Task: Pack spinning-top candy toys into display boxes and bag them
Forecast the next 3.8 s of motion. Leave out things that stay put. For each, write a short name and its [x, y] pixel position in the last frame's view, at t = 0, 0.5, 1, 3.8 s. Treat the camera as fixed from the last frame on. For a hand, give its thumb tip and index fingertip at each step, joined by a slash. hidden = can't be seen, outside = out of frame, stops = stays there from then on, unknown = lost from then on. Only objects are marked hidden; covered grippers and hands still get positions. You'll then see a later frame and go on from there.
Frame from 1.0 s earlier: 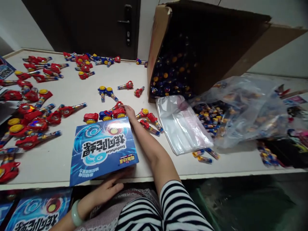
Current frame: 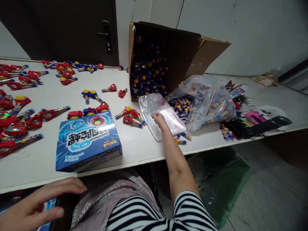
clear plastic bag: [160, 116] [121, 113] [87, 115] [103, 105]
left hand: [60, 201]/[77, 186] [105, 110]/[106, 76] [49, 114]/[54, 112] [79, 129]/[77, 126]
right hand: [150, 112]/[152, 111] [95, 129]/[85, 125] [118, 130]/[116, 120] [123, 116]/[124, 111]

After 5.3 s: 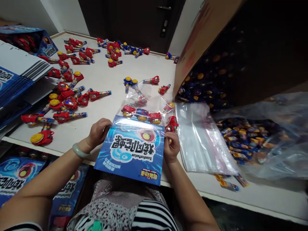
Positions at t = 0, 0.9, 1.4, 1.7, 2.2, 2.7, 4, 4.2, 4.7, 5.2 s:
blue display box of toys: [133, 148] [133, 148] [131, 147] [128, 147] [130, 156] stops
clear plastic bag: [144, 112] [141, 124] [137, 132] [131, 141] [129, 153] [128, 154] [126, 175] [111, 187] [120, 186] [130, 168]
left hand: [109, 126]/[112, 124] [110, 137]/[110, 137] [99, 147]/[106, 148] [95, 154]/[98, 156] [95, 181]/[93, 164] [98, 174]/[100, 172] [52, 196]/[64, 193] [59, 203]/[67, 193] [54, 203]/[63, 194] [57, 204]/[61, 193]
right hand: [166, 137]/[164, 136] [163, 157]/[158, 155] [160, 165]/[155, 164] [156, 170]/[151, 170] [149, 189]/[154, 177] [147, 193]/[142, 190] [179, 189]/[177, 187] [122, 203]/[121, 193] unknown

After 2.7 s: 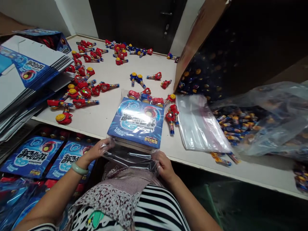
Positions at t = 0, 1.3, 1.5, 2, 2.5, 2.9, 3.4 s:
clear plastic bag: [137, 132] [139, 138] [130, 140] [136, 142] [140, 138] [140, 149] [141, 146]
left hand: [113, 146]/[113, 147] [85, 148]/[91, 151] [90, 154]/[93, 151] [86, 155]/[89, 153] [87, 157]/[87, 153] [78, 177]/[78, 175] [98, 162]/[106, 150]
right hand: [154, 160]/[149, 160] [180, 151]/[179, 152] [138, 151]/[137, 145] unknown

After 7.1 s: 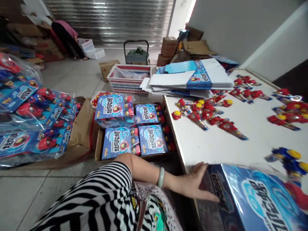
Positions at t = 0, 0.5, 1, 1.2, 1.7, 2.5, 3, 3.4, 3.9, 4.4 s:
blue display box of toys: [255, 199] [219, 161] [157, 91] [152, 97] [150, 104] [152, 103] [151, 102] [152, 103] [153, 100] [165, 122]
clear plastic bag: [255, 199] [216, 160] [156, 92] [152, 99] [150, 105] [152, 105] [151, 104] [152, 105] [151, 102] [164, 123]
left hand: [225, 210]/[207, 162] [196, 154]/[190, 124] unknown

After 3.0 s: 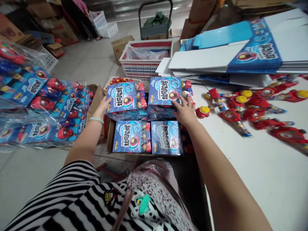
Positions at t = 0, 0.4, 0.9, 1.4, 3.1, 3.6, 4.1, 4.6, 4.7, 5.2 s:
blue display box of toys: [168, 96] [170, 97] [171, 96] [186, 126] hidden hidden hidden hidden hidden hidden
clear plastic bag: [168, 98] [170, 100] [169, 98] [185, 127] hidden hidden hidden hidden hidden hidden
left hand: [113, 97]/[111, 95] [116, 95]/[114, 93] [185, 103]/[188, 96] outside outside outside unknown
right hand: [174, 111]/[172, 100] [181, 112]/[175, 106] [195, 178]/[188, 169] outside unknown

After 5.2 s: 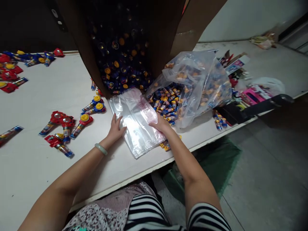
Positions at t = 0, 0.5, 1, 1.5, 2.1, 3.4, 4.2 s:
blue spinning-top launcher head: hidden hidden [123, 86] [125, 79] [111, 138] [90, 154] [96, 147]
candy tube handle: hidden hidden hidden [160, 99] [118, 134] [111, 157] [112, 157]
left hand: [124, 126]/[121, 117] [115, 92]/[117, 89] [121, 92]/[124, 89] [123, 85]/[124, 81] [117, 148]/[113, 127] [98, 159]/[94, 146] [103, 148]/[99, 138]
right hand: [149, 124]/[156, 112] [158, 104]/[162, 105] [157, 107]/[158, 105] [158, 98]/[160, 96] [118, 139]/[119, 132] [108, 156]/[108, 162] [112, 157]/[114, 154]

